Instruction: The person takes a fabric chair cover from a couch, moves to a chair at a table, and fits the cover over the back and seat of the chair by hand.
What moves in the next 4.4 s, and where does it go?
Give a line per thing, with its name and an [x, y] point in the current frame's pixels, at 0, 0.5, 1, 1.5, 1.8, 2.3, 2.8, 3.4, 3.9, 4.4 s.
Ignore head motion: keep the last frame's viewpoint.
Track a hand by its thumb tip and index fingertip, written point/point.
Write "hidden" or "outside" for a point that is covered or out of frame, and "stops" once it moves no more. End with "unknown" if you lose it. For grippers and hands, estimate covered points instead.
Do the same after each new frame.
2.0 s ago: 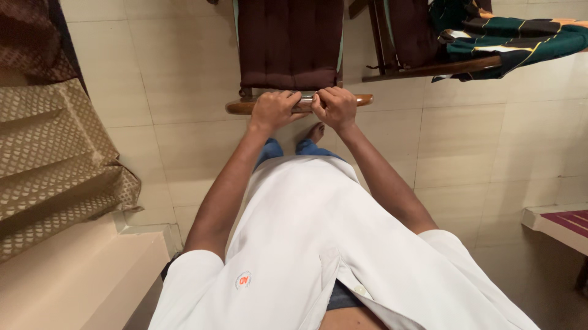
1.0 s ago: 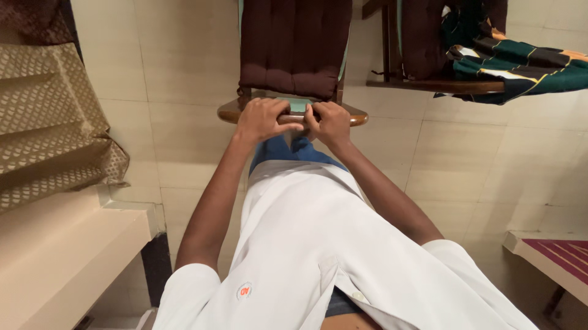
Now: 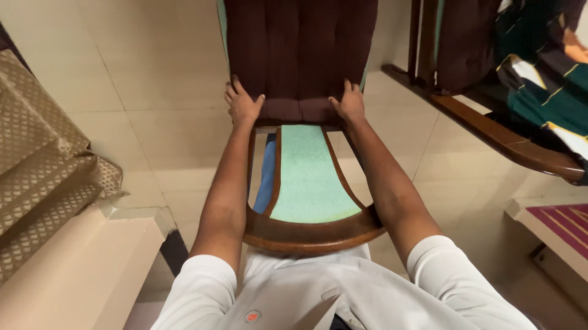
dark brown tufted seat cushion: [299, 55] [297, 57] [299, 65] [307, 104] stops
left hand: [263, 98]/[236, 77] [256, 104]/[232, 82] [251, 111]/[235, 88] [297, 131]/[292, 112] [310, 179]/[305, 164] [327, 218]/[319, 216] [337, 220]/[327, 220] [312, 224]/[306, 214] [237, 241]/[239, 223] [176, 231]/[178, 215]
right hand: [330, 99]/[347, 78] [338, 98]/[355, 77] [340, 111]/[355, 91] [303, 130]/[310, 108] [311, 176]/[314, 153] [340, 222]/[339, 214] [346, 213]/[346, 205] [324, 223]/[327, 218] [264, 222]/[267, 215] [223, 197]/[226, 186]

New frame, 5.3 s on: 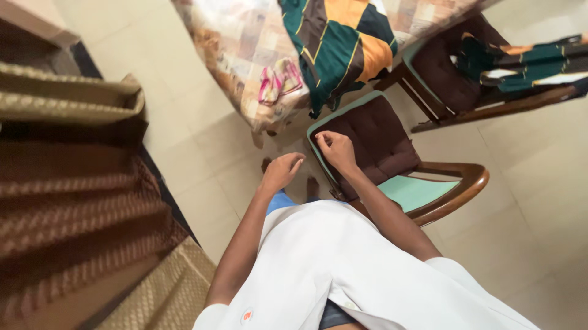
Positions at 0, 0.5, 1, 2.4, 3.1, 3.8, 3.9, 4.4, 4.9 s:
green, orange and brown patterned chair cover: [338, 46] [338, 46] [338, 46] [309, 52] [317, 49] [292, 20] [288, 22] [290, 34] [288, 26]
left hand: [301, 162]/[303, 157] [285, 139]/[290, 136] [291, 135]/[297, 130] [296, 102]/[292, 113] [299, 104]/[292, 112] [262, 40]/[255, 44] [274, 62]/[271, 60] [276, 76]/[276, 69] [277, 65]/[276, 58]
right hand: [319, 135]/[318, 134] [299, 128]/[299, 126] [304, 130]/[305, 127] [360, 84]/[373, 76] [370, 77]/[377, 79] [353, 35]/[362, 25] [340, 54]/[346, 45] [317, 85]/[319, 73] [320, 67]/[325, 61]

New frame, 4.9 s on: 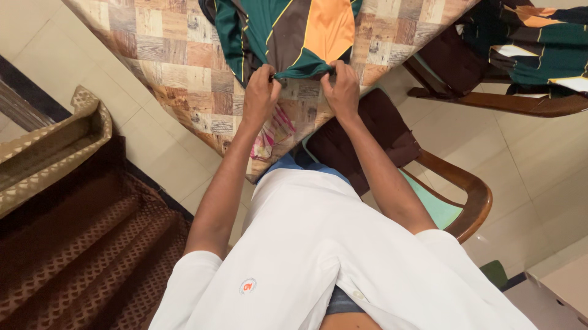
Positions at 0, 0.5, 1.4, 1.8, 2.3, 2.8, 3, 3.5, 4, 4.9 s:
green, orange and brown patterned chair cover: [287, 37] [293, 55] [338, 97] [354, 104] [354, 108] [365, 131] [368, 137] [405, 157] [480, 189] [480, 202]
left hand: [275, 80]/[273, 72] [280, 91]/[274, 83] [328, 150]/[323, 151] [336, 157]/[332, 160] [336, 165]/[333, 163] [341, 172]/[340, 166] [341, 173]/[338, 169] [369, 189]/[364, 189] [441, 205]/[432, 211] [445, 191]/[438, 192]
right hand: [327, 74]/[332, 67] [351, 78]/[359, 67] [400, 130]/[399, 120] [420, 124]/[420, 117] [424, 126]/[425, 117] [419, 153]/[420, 141] [425, 161]/[425, 148] [470, 178]/[470, 169] [547, 171]/[549, 169] [516, 155]/[513, 153]

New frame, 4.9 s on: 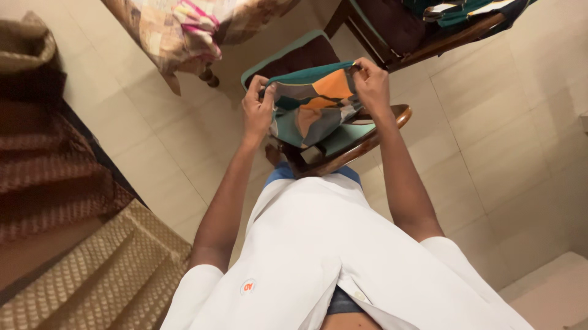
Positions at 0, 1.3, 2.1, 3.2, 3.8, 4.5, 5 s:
green, orange and brown patterned chair cover: [311, 101] [277, 50] [323, 122] [322, 137] [326, 138] stops
left hand: [274, 83]/[272, 89] [250, 94]/[245, 92] [306, 170]/[303, 166] [305, 175]/[301, 169] [319, 157]/[307, 151] [316, 166]/[317, 163] [315, 150]/[303, 140]
right hand: [352, 67]/[352, 67] [341, 31]/[344, 28] [381, 115]/[385, 116] [367, 133]/[367, 125] [344, 137]/[346, 125] [353, 140]/[356, 137] [348, 129]/[349, 114]

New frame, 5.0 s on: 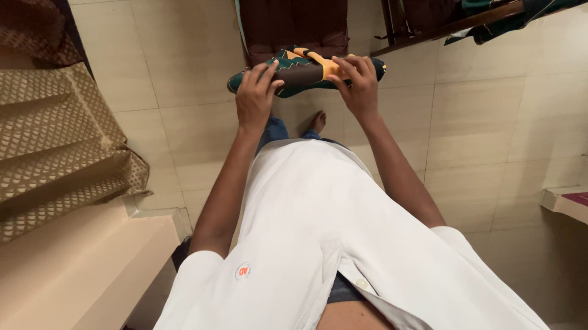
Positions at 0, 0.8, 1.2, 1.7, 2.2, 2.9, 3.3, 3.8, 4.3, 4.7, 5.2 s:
left hand: [285, 84]/[277, 66] [282, 106]/[283, 103] [287, 94]/[280, 88] [258, 73]/[256, 72] [264, 102]/[259, 102] [233, 86]/[231, 89] [237, 101]/[235, 102] [233, 94]/[229, 94] [249, 81]/[247, 81] [246, 90]/[244, 90] [259, 107]/[250, 104]
right hand: [328, 77]/[336, 60] [334, 98]/[338, 96] [334, 84]/[341, 76] [341, 64]/[345, 63] [346, 92]/[352, 90] [370, 65]/[372, 67] [372, 77]/[375, 74] [371, 88]/[375, 86] [341, 78]/[353, 76] [342, 81]/[351, 82] [339, 97]/[347, 94]

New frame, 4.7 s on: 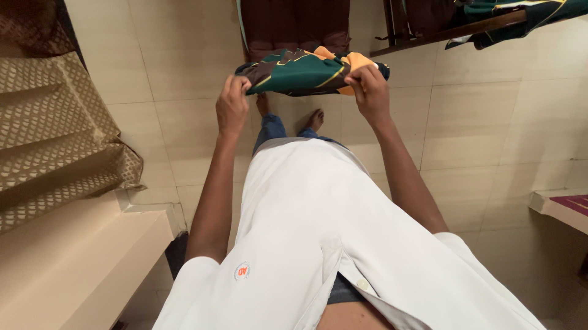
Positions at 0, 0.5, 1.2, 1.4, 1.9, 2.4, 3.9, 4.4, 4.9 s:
left hand: [246, 83]/[244, 83] [258, 101]/[249, 98] [264, 69]/[258, 68] [262, 69]/[257, 71] [271, 89]/[267, 89] [280, 93]/[273, 88] [285, 61]/[277, 61] [277, 86]/[271, 86] [274, 65]/[270, 63]
right hand: [344, 77]/[352, 78] [340, 93]/[348, 90] [360, 56]/[361, 54] [375, 55]/[373, 54] [390, 63]/[386, 59] [395, 72]/[394, 69] [370, 61]/[365, 59] [346, 73]/[347, 72] [350, 60]/[351, 54]

